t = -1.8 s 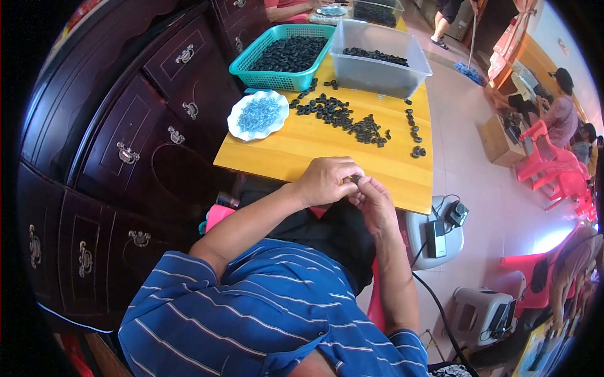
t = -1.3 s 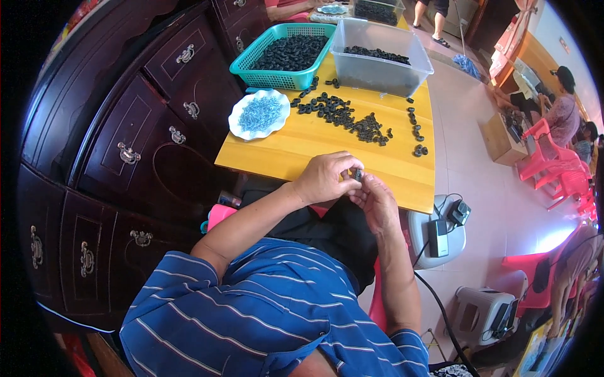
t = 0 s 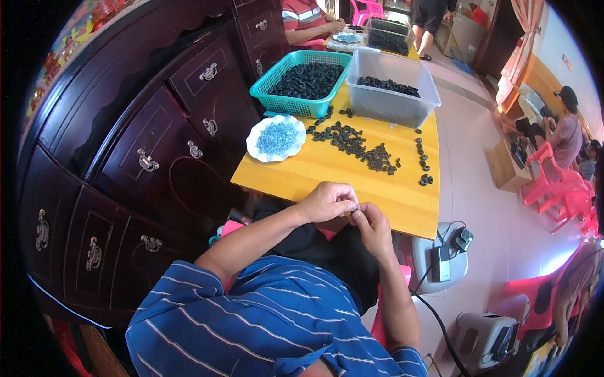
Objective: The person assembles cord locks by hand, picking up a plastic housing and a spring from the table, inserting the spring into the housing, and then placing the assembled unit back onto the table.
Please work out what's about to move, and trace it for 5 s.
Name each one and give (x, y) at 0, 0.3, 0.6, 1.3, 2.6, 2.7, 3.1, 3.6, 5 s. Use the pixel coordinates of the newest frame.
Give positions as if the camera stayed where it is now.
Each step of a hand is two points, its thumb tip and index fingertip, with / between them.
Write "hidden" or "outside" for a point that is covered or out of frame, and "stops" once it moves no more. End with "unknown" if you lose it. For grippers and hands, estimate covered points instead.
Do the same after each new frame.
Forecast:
black plastic cord lock: (354, 211) (325, 208) hidden hidden hidden hidden hidden hidden hidden
left hand: (353, 205)/(353, 206) (329, 205)/(328, 205) (319, 116)/(319, 105) (347, 124)/(347, 118) (353, 120)/(348, 118) (354, 122)/(348, 120) (354, 119)/(349, 120) (384, 172)/(386, 168) (366, 124)/(362, 125)
right hand: (356, 213)/(354, 213) (360, 212)/(358, 213) (359, 214)/(359, 214) (345, 180)/(346, 179) (358, 185)/(359, 186) (359, 185)/(359, 186) (360, 185)/(360, 187) (394, 173)/(382, 172) (386, 179)/(381, 175)

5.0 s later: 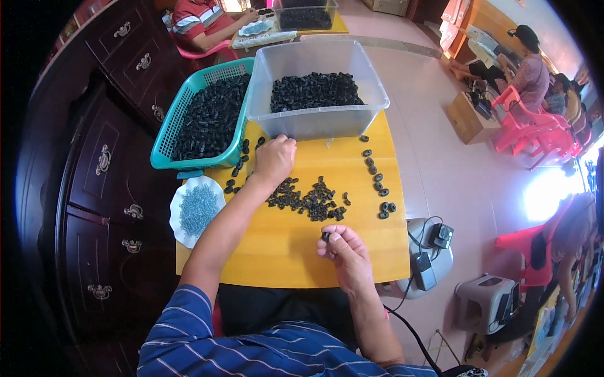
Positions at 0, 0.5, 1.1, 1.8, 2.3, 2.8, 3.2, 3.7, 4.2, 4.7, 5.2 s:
black cord lock housing: (326, 237) (324, 236) (323, 237) (323, 238) (322, 241) (322, 236) (323, 236) (316, 244) (313, 241) stops
left hand: (294, 146)/(290, 149) (289, 151)/(285, 152) (309, 226)/(311, 221) (316, 234)/(316, 232) (316, 244)/(312, 238) (313, 233)/(318, 230) (314, 235)/(316, 233) (310, 245)/(312, 233) (264, 152)/(258, 135) (269, 152)/(266, 147) (302, 176)/(302, 170)
right hand: (334, 235)/(326, 230) (331, 234)/(324, 229) (329, 236)/(323, 229) (327, 238)/(322, 233) (324, 241)/(321, 237) (328, 237)/(323, 231) (328, 238)/(324, 232) (319, 245)/(313, 239) (319, 240)/(313, 236) unknown

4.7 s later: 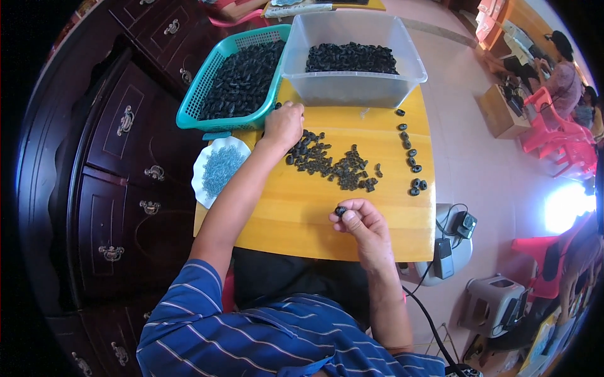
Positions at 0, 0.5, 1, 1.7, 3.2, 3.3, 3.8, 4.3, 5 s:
black cord lock housing: (339, 211) (337, 212) (335, 213) (340, 211) (347, 210) (347, 210) (347, 207) (350, 202) (339, 198)
left hand: (300, 118)/(298, 113) (334, 144)/(334, 138) (374, 168)/(380, 163) (338, 181)/(347, 182) (339, 206)/(337, 205) (340, 206)/(337, 205) (344, 205)/(341, 201) (348, 210)/(355, 184) (342, 206)/(342, 188)

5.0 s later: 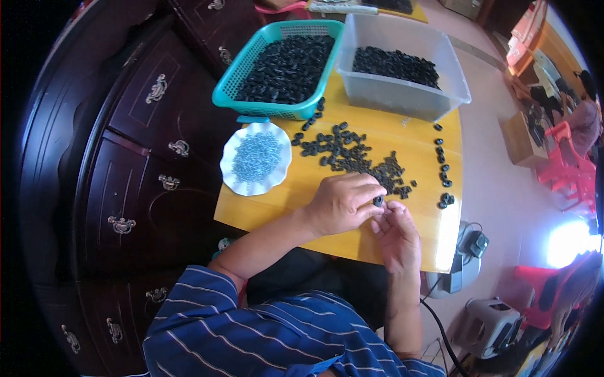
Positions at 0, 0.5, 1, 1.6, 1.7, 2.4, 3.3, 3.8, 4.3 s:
black cord lock housing: (377, 201) (286, 91) hidden hidden hidden hidden hidden hidden hidden
black cord lock housing: hidden hidden hidden hidden hidden hidden hidden (340, 123) (376, 210)
left hand: (379, 209)/(383, 191) (289, 101)/(288, 80) (329, 147)/(332, 140) (363, 133)/(363, 128) (367, 133)/(367, 128) (397, 125)/(395, 125) (332, 123)/(336, 124) (342, 126)/(337, 122) (371, 213)/(372, 205)
right hand: (403, 209)/(392, 204) (404, 208)/(394, 205) (400, 209)/(392, 205) (388, 211)/(384, 207) stops

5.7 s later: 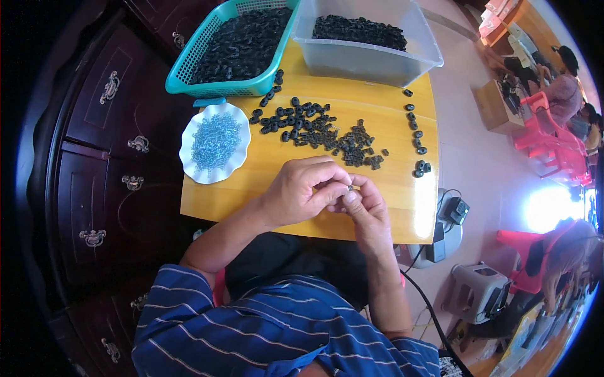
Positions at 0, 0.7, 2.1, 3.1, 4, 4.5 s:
black cord lock housing: (351, 188) (356, 188) (332, 209) (345, 190) (342, 194) (342, 195)
left hand: (341, 188)/(343, 183) (341, 188)/(341, 182) (362, 170)/(360, 166) (330, 188)/(333, 186) (335, 190)/(333, 189) (334, 195)/(332, 191)
right hand: (348, 192)/(340, 181) (368, 184)/(355, 180) (343, 205)/(328, 199) (354, 189)/(344, 183) (350, 192)/(342, 187) (347, 194)/(342, 189)

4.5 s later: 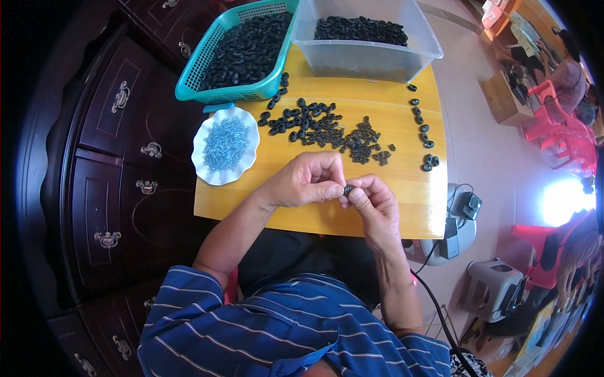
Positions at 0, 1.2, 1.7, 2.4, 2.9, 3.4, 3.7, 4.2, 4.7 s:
black cord lock housing: (348, 190) (357, 181) (354, 183) hidden hidden hidden hidden hidden hidden
left hand: (340, 191)/(338, 187) (353, 184)/(361, 168) (355, 187)/(356, 172) (237, 85)/(228, 52) (317, 125)/(318, 118) (343, 99)/(345, 92) (367, 91)/(366, 85) (358, 87)/(353, 87) (281, 136)/(285, 132)
right hand: (353, 190)/(348, 185) (367, 181)/(360, 178) stops

